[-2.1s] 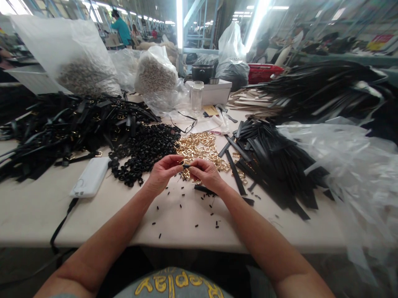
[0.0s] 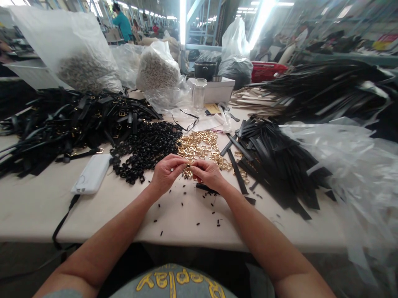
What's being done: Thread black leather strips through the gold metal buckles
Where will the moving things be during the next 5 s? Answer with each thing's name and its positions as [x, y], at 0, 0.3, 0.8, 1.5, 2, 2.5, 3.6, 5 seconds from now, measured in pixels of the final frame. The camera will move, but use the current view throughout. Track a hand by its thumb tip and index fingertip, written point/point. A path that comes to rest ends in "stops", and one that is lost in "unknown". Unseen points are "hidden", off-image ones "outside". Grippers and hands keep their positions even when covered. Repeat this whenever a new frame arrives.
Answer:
black leather strip: [193, 167] [193, 167] [196, 165] [198, 163] [199, 164] [194, 168] [190, 166] [184, 163]
gold metal buckle: [188, 166] [188, 165] [183, 164] [177, 161] [182, 161] [184, 164] [186, 164] [187, 166]
left hand: [187, 166]/[189, 163] [186, 168]/[188, 167] [184, 162]/[179, 164] [175, 161]/[172, 159] [181, 159]/[180, 161] [184, 161]/[184, 161] [185, 163]/[184, 162] [187, 164]/[182, 159]
right hand: [188, 168]/[190, 172] [188, 170]/[193, 175] [191, 166]/[194, 169] [193, 163]/[195, 165] [193, 165]/[194, 166] [188, 168]/[192, 169] [189, 167]/[189, 172] [188, 170]/[185, 169]

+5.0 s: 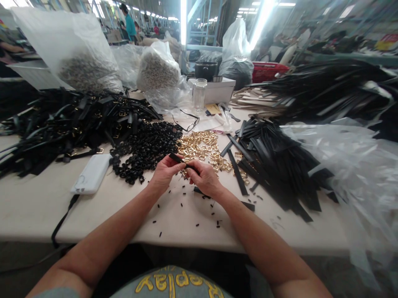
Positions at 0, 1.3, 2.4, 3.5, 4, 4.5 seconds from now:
black leather strip: [183, 163] [197, 165] [191, 174] [195, 170] [196, 173] [197, 156]
left hand: [187, 164]/[181, 159] [187, 164]/[190, 164] [189, 171]/[188, 170] [182, 168]/[180, 169] [189, 174]/[188, 172] [183, 165]/[182, 166]
right hand: [188, 170]/[185, 169] [192, 165]/[195, 171] [191, 172]/[193, 176] [191, 172]/[193, 175] [194, 174]/[194, 177] [199, 163]/[196, 164]

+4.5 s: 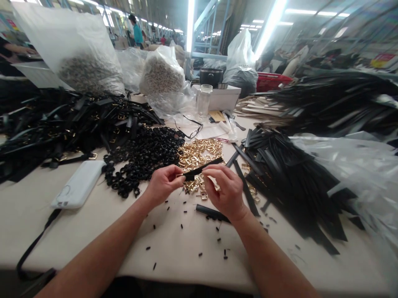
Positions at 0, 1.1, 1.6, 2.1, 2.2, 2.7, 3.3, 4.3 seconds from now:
black leather strip: [201, 169] [179, 172] [176, 175] [175, 174] [177, 173] [180, 171] [177, 166] [180, 170]
gold metal buckle: [183, 175] [191, 188] [192, 191] [190, 188] [191, 187] [193, 180] [191, 177] [190, 185]
left hand: [185, 178]/[183, 178] [191, 185]/[192, 176] [191, 192]/[190, 184] [188, 188]/[189, 179] [187, 186]/[187, 177] [190, 176]/[189, 173] [189, 171]/[191, 172] [187, 171]/[189, 174]
right hand: [204, 178]/[200, 179] [192, 182]/[189, 192] [189, 187]/[190, 196] [190, 186]/[191, 194] [191, 187]/[192, 193] [195, 183]/[197, 189] [192, 180]/[192, 187] [190, 175]/[186, 185]

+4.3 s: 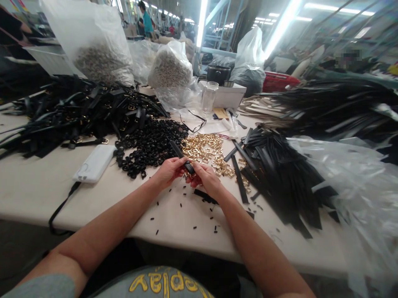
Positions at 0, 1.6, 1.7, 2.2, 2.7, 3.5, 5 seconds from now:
black leather strip: [183, 158] [188, 158] [189, 159] [187, 156] [169, 158] [174, 156] [174, 166]
gold metal buckle: [191, 172] [192, 167] [193, 168] [191, 165] [185, 166] [177, 167] hidden
right hand: [192, 163]/[187, 172] [192, 170]/[193, 171] [192, 170]/[194, 171] [190, 167]/[192, 169] [171, 169]/[174, 173] [178, 166]/[180, 174] [173, 172]/[176, 176]

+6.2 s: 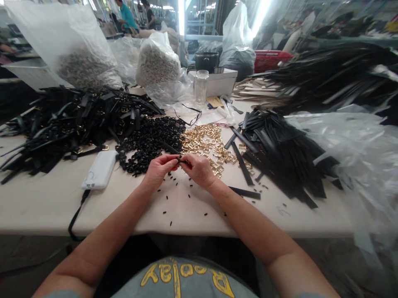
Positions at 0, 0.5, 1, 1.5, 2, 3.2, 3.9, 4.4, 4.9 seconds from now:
black leather strip: [175, 154] [174, 153] [170, 148] [166, 143] [163, 150] hidden hidden hidden hidden
left hand: [177, 160]/[177, 156] [179, 161]/[177, 160] [174, 157]/[171, 155] [175, 159]/[166, 155] [172, 155]/[169, 154] [128, 134]/[125, 137] [160, 142]/[158, 137] [181, 158]/[181, 153] [182, 159]/[184, 155]
right hand: [181, 162]/[181, 163] [183, 160]/[178, 152] [179, 161]/[176, 150] [173, 160]/[170, 160] [181, 161]/[180, 168] [188, 159]/[187, 159] [185, 160]/[185, 163] stops

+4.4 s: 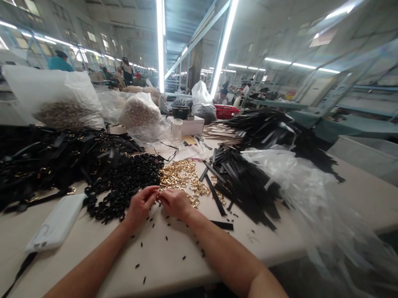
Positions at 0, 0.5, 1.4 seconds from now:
left hand: [158, 195]/[159, 189] [160, 196]/[162, 192] [167, 194]/[169, 192]
right hand: [158, 198]/[160, 200] [159, 198]/[159, 200] [179, 179]/[177, 179]

